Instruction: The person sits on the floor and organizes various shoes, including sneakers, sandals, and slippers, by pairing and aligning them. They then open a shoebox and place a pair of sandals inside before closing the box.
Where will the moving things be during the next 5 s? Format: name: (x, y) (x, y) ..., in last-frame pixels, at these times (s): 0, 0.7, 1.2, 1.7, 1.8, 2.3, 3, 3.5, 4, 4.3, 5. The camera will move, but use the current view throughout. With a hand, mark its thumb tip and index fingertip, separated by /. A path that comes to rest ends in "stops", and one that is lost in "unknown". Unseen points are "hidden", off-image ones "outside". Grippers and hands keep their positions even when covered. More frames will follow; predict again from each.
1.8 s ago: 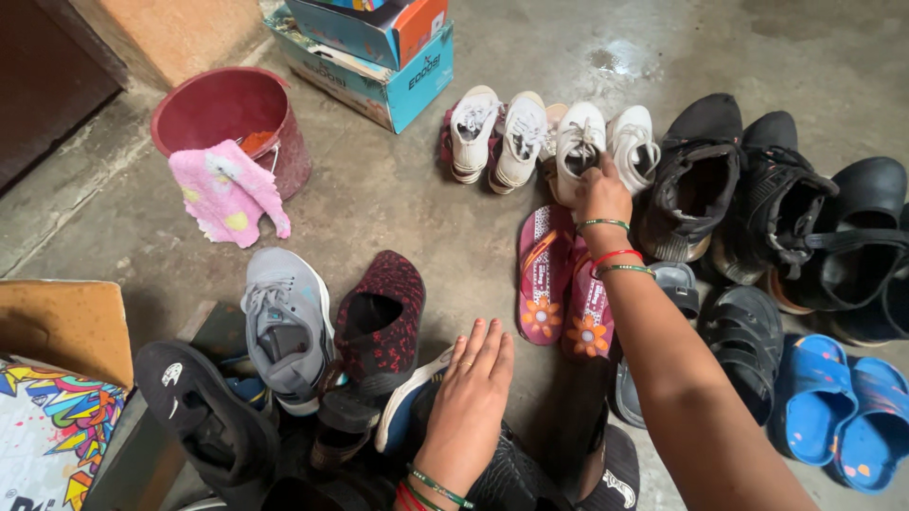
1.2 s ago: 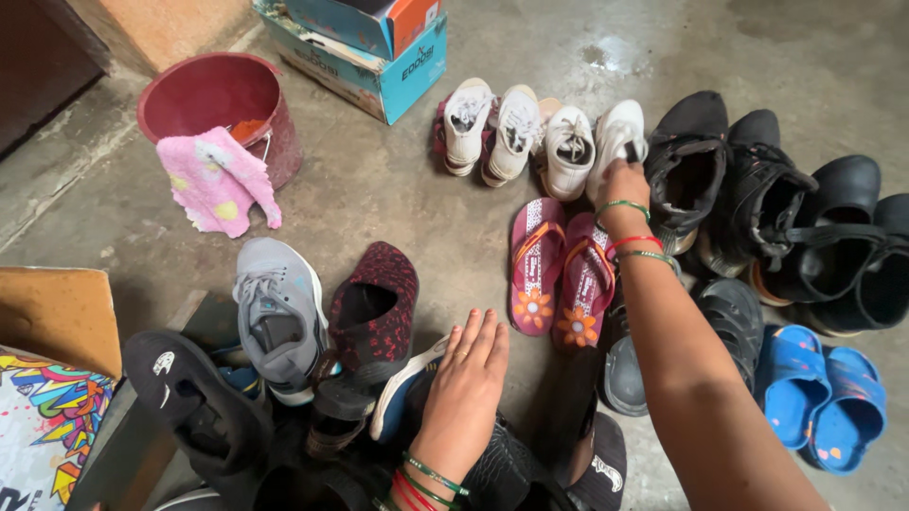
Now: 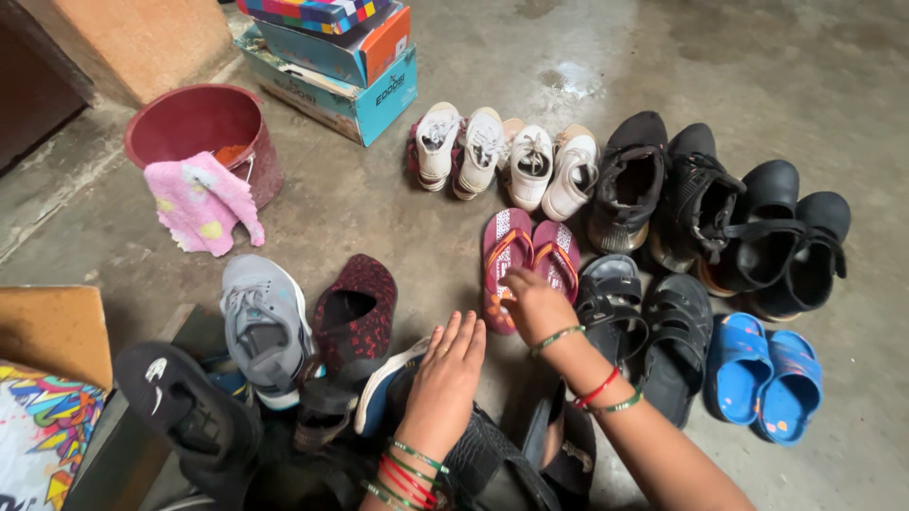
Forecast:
maroon knit slip-on shoe: (354, 315) (354, 315) (354, 315) (355, 308) (352, 301) (460, 268) (540, 313) (524, 322) (519, 331) (506, 331) (477, 328)
blue and yellow child's shoe: (388, 389) (388, 389) (388, 389) (388, 389) (388, 389) (388, 389) (388, 389) (388, 389) (388, 389) (415, 367) (414, 371)
left hand: (465, 365)/(478, 319) (501, 413)/(497, 367) (492, 422)/(479, 372) (400, 405)/(371, 355) (396, 403)/(368, 355) (444, 404)/(425, 351) (417, 394)/(385, 345) (279, 402)/(222, 373) (401, 402)/(382, 362) (384, 381)/(372, 351) (394, 364)/(397, 338)
right hand: (506, 303)/(504, 282) (570, 382)/(566, 358) (542, 384)/(535, 362) (367, 343)/(362, 289) (363, 341)/(360, 294) (484, 345)/(495, 318) (570, 413)/(585, 389) (558, 416)/(573, 396) (556, 407)/(564, 387) (546, 402)/(553, 384) (515, 404)/(511, 377)

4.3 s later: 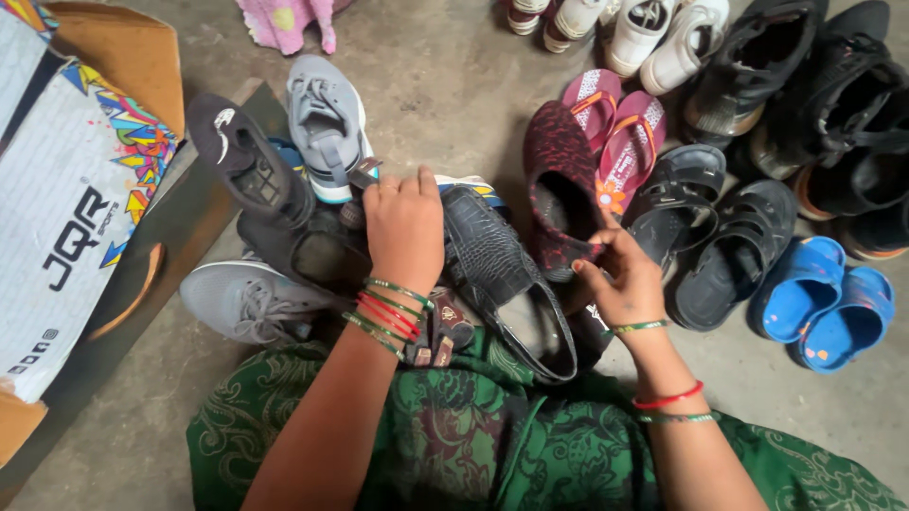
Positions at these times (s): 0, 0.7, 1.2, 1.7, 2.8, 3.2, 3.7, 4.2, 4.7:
maroon knit slip-on shoe: (560, 187) (529, 178) stops
blue and yellow child's shoe: (462, 193) (471, 173) (634, 216) (887, 304) (879, 285) (876, 280) outside (863, 335) (863, 335)
left hand: (429, 198)/(423, 167) (447, 168)/(456, 143) (603, 169)/(625, 135) (847, 324)/(859, 264) (841, 326)/(853, 281) (846, 327)/(858, 281) (865, 324)/(894, 290) (741, 312)/(775, 271) (536, 316)/(556, 267)
right hand: (580, 264)/(593, 248) (547, 261)/(551, 233) (591, 261)/(647, 192) (885, 349)/outside (867, 323)/(888, 314) (860, 325)/(880, 318) (873, 323)/(902, 308) (759, 300)/(773, 268) (562, 302)/(560, 266)

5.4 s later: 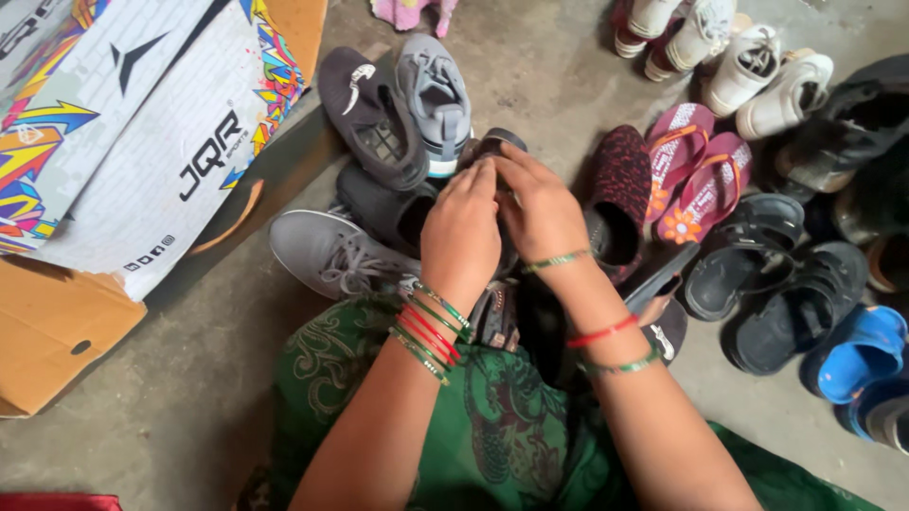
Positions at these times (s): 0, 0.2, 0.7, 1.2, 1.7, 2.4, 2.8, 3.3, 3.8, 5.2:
blue and yellow child's shoe: hidden hidden hidden hidden hidden (389, 121) (389, 121) (389, 121) (422, 83) outside
small brown strap sandal: (497, 146) (507, 153) (542, 161) (552, 167) stops
grey sneaker with turquoise heel: (433, 102) (433, 102) (433, 102) (444, 89) (488, 66) (503, 67) stops
dark slip-on shoe with white logo: (369, 116) (369, 116) (369, 116) (369, 116) (369, 116) (495, 55) (578, 77) (581, 97) stops
left hand: (494, 203)/(489, 160) (470, 199)/(470, 164) (468, 175)/(459, 139) (435, 163)/(416, 123) (433, 164)/(419, 130) (505, 186)/(509, 127) (523, 195)/(528, 138) (490, 186)/(482, 132) (439, 167)/(413, 114) (867, 353)/(867, 352)
right hand: (502, 195)/(495, 157) (504, 184)/(499, 147) (568, 146)/(570, 127) (457, 130)/(481, 91) (495, 99)/(503, 68) (542, 107)/(538, 111) (603, 93)/(598, 108) (496, 128)/(500, 103) (443, 142)/(455, 113) (852, 384)/(876, 373)

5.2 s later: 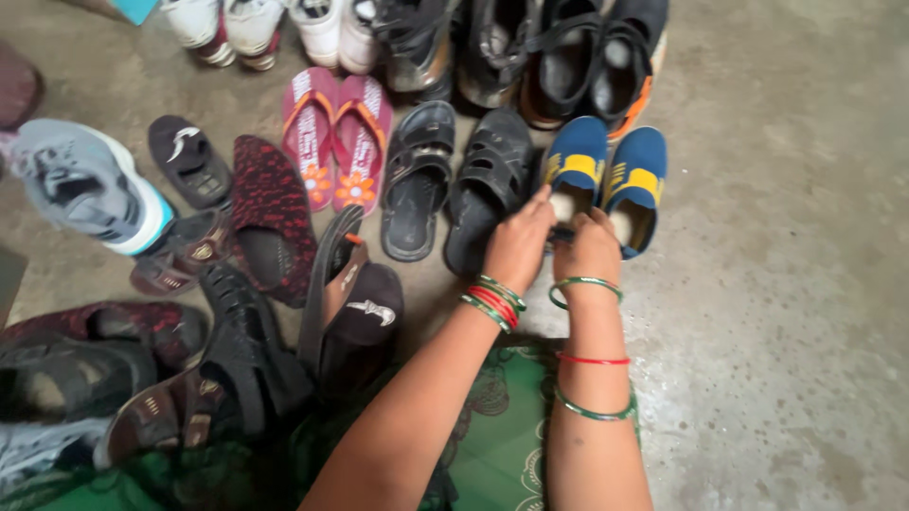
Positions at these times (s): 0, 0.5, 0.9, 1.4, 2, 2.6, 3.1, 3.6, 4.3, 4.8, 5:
blue and yellow child's shoe: (572, 173) (584, 170) (566, 194) stops
black flip-flop with brown strap: (330, 284) (330, 284) (330, 284) (342, 263) (283, 242) (320, 162) (308, 137) (307, 146) (291, 158) stops
left hand: (542, 221)/(543, 219) (547, 235)/(558, 201) (403, 287)/(399, 248) (346, 304)/(344, 282) (277, 279)/(255, 251) (302, 185)/(279, 159) (300, 174)/(283, 145) (318, 251)/(276, 210) (294, 239)/(278, 217) (151, 339)/(119, 304) (161, 366)/(130, 340)
right hand: (565, 243)/(576, 221) (565, 230)/(564, 204) (421, 280)/(414, 252) (387, 322)/(381, 270) (407, 344)/(398, 313) (358, 209)/(368, 158) (347, 180)/(354, 138) (335, 212)/(355, 167) (317, 230)/(318, 190) (222, 305)/(208, 285) (238, 326)/(229, 303)

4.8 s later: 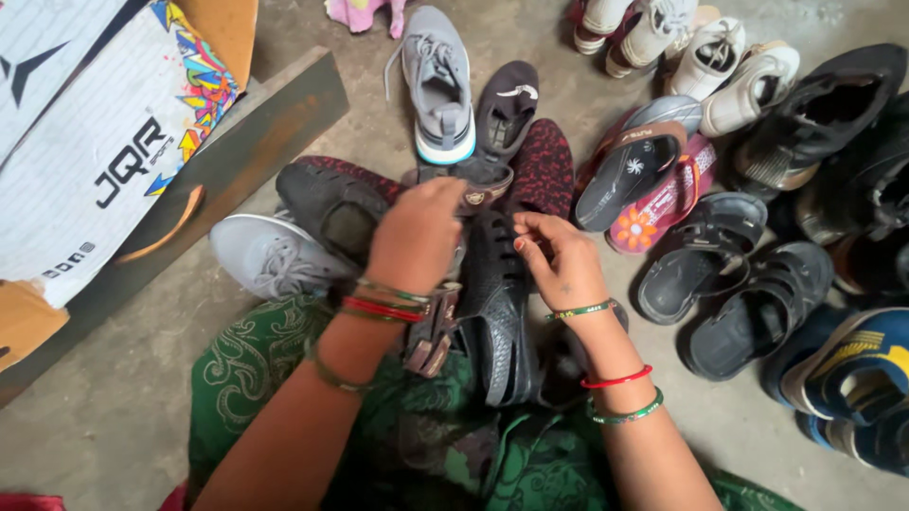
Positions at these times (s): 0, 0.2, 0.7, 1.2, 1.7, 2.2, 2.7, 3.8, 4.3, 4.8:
maroon knit slip-on shoe: (541, 177) (541, 177) (541, 177) (541, 177) (541, 177) (541, 177) (541, 177) (541, 177) (541, 177) (530, 205)
black textured leather sandal: (494, 305) (494, 305) (495, 302) (503, 298) (501, 306) (510, 335) (508, 331) (502, 323) (505, 316) (506, 337)
black flip-flop with brown strap: (635, 162) (635, 162) (635, 162) (635, 162) (635, 162) (629, 162) (595, 130) (554, 102) stops
left hand: (458, 227)/(463, 186) (443, 251)/(441, 216) (458, 261)/(459, 263) (439, 257)/(442, 256) (459, 295)/(453, 279) (526, 273)/(519, 242) (556, 243)/(514, 204) (518, 252)/(480, 208) (524, 252)/(488, 241) (565, 245)/(531, 231)
right hand: (523, 240)/(523, 217) (518, 264)/(521, 240) (501, 324)/(519, 279) (523, 317)/(538, 278) (510, 332)/(534, 289) (615, 182)/(642, 169) (592, 151)/(622, 114) (586, 110)/(591, 113) (533, 162)/(555, 145) (569, 216)/(556, 193)

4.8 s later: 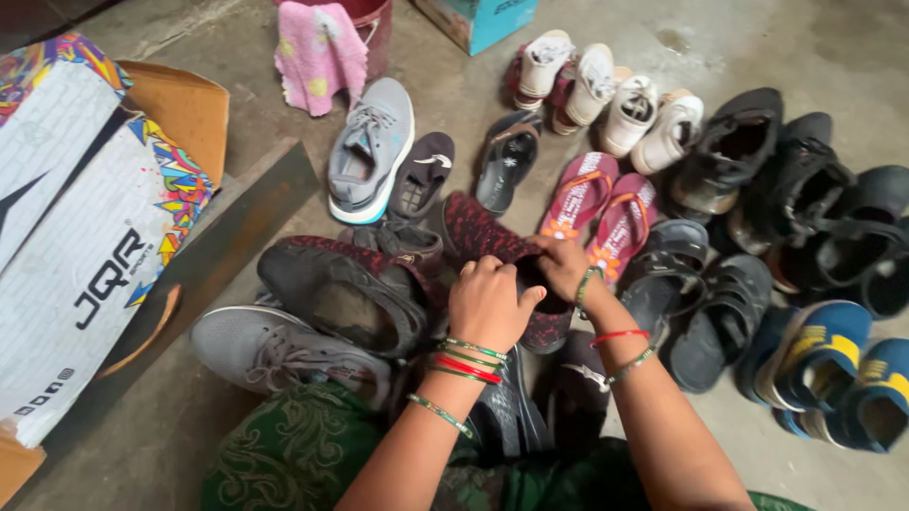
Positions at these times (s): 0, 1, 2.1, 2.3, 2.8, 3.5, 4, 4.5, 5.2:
maroon knit slip-on shoe: (504, 255) (624, 221) (627, 230) stops
maroon knit slip-on shoe: (369, 260) (369, 260) (358, 254) (382, 257) (582, 172) (586, 193) (573, 207) stops
black textured leather sandal: (504, 390) (503, 363) (504, 375) stops
black textured leather sandal: (342, 294) (342, 294) (333, 295) (348, 294) (356, 284) (363, 279) (374, 291) stops
small brown strap sandal: (437, 390) (437, 390) (437, 390) (437, 390) (437, 390) (437, 390) (437, 390) (427, 387) (435, 350)
left hand: (544, 292)/(510, 282) (563, 348)/(556, 297) (427, 326)/(408, 293) (429, 343)/(420, 304) (435, 338)/(425, 303) (462, 327)/(444, 285) (396, 332)/(398, 301) (418, 366)/(415, 336) (439, 277)/(424, 271)
right hand: (542, 260)/(526, 240) (638, 250)/(670, 228) (445, 320)/(445, 301) (463, 311)/(464, 297) (550, 235)/(576, 244) (548, 253)/(566, 238) (499, 308)/(495, 293) (491, 367)/(475, 342) (495, 331)/(492, 313)

